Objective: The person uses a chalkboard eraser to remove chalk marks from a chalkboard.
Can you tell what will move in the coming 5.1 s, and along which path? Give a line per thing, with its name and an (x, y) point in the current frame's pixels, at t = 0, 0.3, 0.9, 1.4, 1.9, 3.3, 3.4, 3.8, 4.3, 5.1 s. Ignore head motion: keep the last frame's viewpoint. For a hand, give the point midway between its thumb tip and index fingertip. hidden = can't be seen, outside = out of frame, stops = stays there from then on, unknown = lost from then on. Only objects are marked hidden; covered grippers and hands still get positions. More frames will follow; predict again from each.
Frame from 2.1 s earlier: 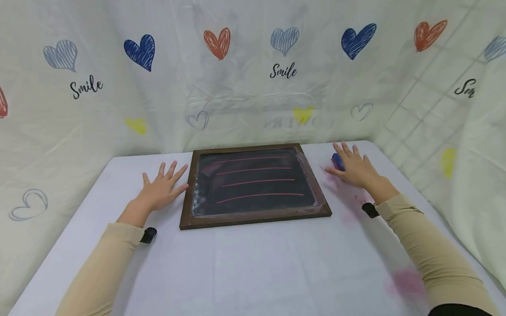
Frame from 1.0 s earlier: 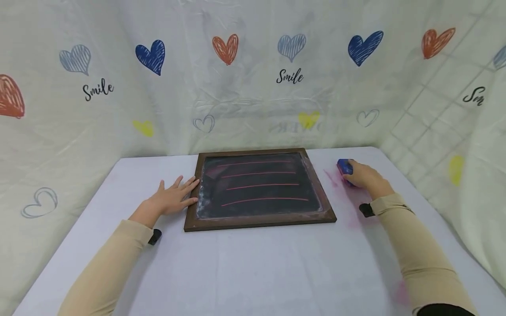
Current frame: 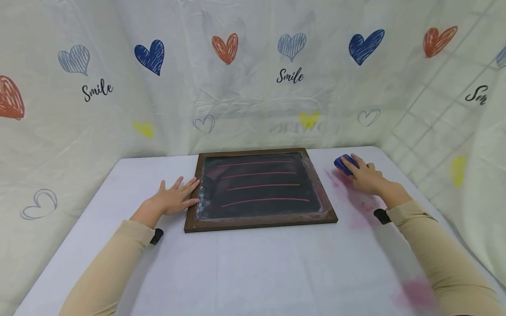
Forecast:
blue chalkboard eraser: (346, 165) (337, 168) (313, 181) (299, 190) (301, 195) (274, 196) (270, 196) (256, 197) (231, 200) (239, 200)
right hand: (353, 167) (344, 170) (321, 185) (307, 195) (311, 200) (284, 202) (281, 202) (266, 202) (240, 207) (250, 205)

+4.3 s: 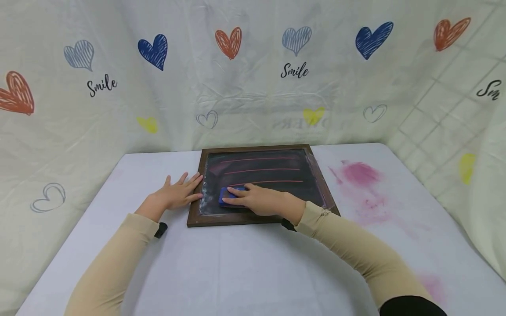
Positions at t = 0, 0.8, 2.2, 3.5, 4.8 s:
blue chalkboard eraser: (233, 197) (241, 196) (268, 192) (235, 199) (293, 191)
right hand: (243, 203) (252, 202) (278, 199) (248, 205) (303, 198)

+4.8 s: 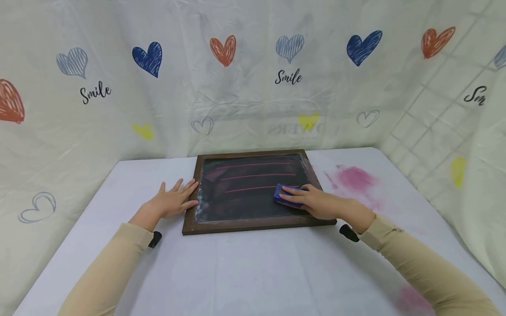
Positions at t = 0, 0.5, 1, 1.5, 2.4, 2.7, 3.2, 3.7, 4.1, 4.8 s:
blue chalkboard eraser: (289, 196) (268, 196) (253, 201) (270, 197) (298, 188) (301, 186) (297, 185) (289, 185) (283, 184) (266, 184)
right hand: (299, 202) (277, 202) (263, 207) (281, 203) (307, 194) (310, 192) (306, 191) (297, 191) (291, 190) (273, 190)

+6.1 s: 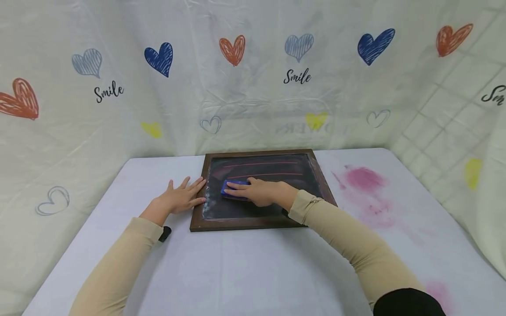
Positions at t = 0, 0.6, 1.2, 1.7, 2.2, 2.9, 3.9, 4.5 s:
blue chalkboard eraser: (235, 190) (280, 187) (276, 183) (242, 185) (229, 188) (279, 179) (258, 180) (223, 187)
right hand: (244, 196) (289, 191) (284, 187) (248, 190) (238, 194) (288, 183) (266, 185) (231, 191)

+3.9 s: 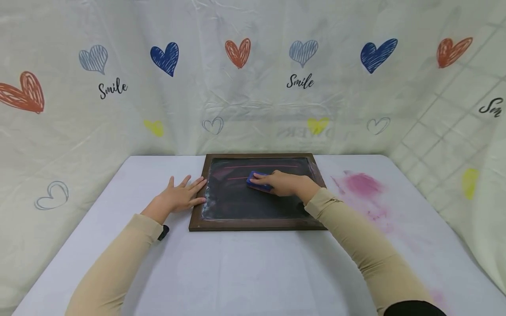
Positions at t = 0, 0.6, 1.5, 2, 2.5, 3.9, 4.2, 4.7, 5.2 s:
blue chalkboard eraser: (259, 182) (224, 187) (250, 183) (282, 179) (296, 173) (242, 176) (225, 180) (251, 177) (287, 171)
right hand: (267, 187) (231, 192) (258, 188) (288, 182) (300, 174) (246, 180) (230, 187) (258, 180) (291, 174)

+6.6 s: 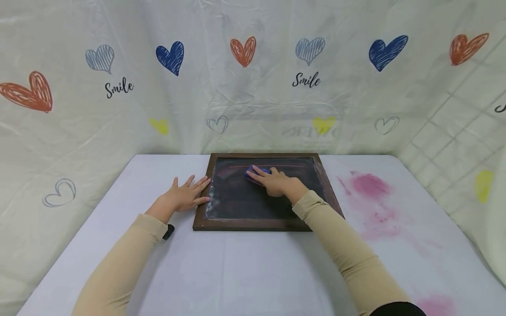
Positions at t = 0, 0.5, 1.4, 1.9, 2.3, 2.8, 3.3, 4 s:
blue chalkboard eraser: (258, 175) (304, 166) (289, 163) (276, 163) (258, 163) (236, 165) (223, 170) (269, 163)
right hand: (265, 179) (306, 169) (291, 165) (278, 166) (258, 167) (236, 170) (226, 175) (275, 165)

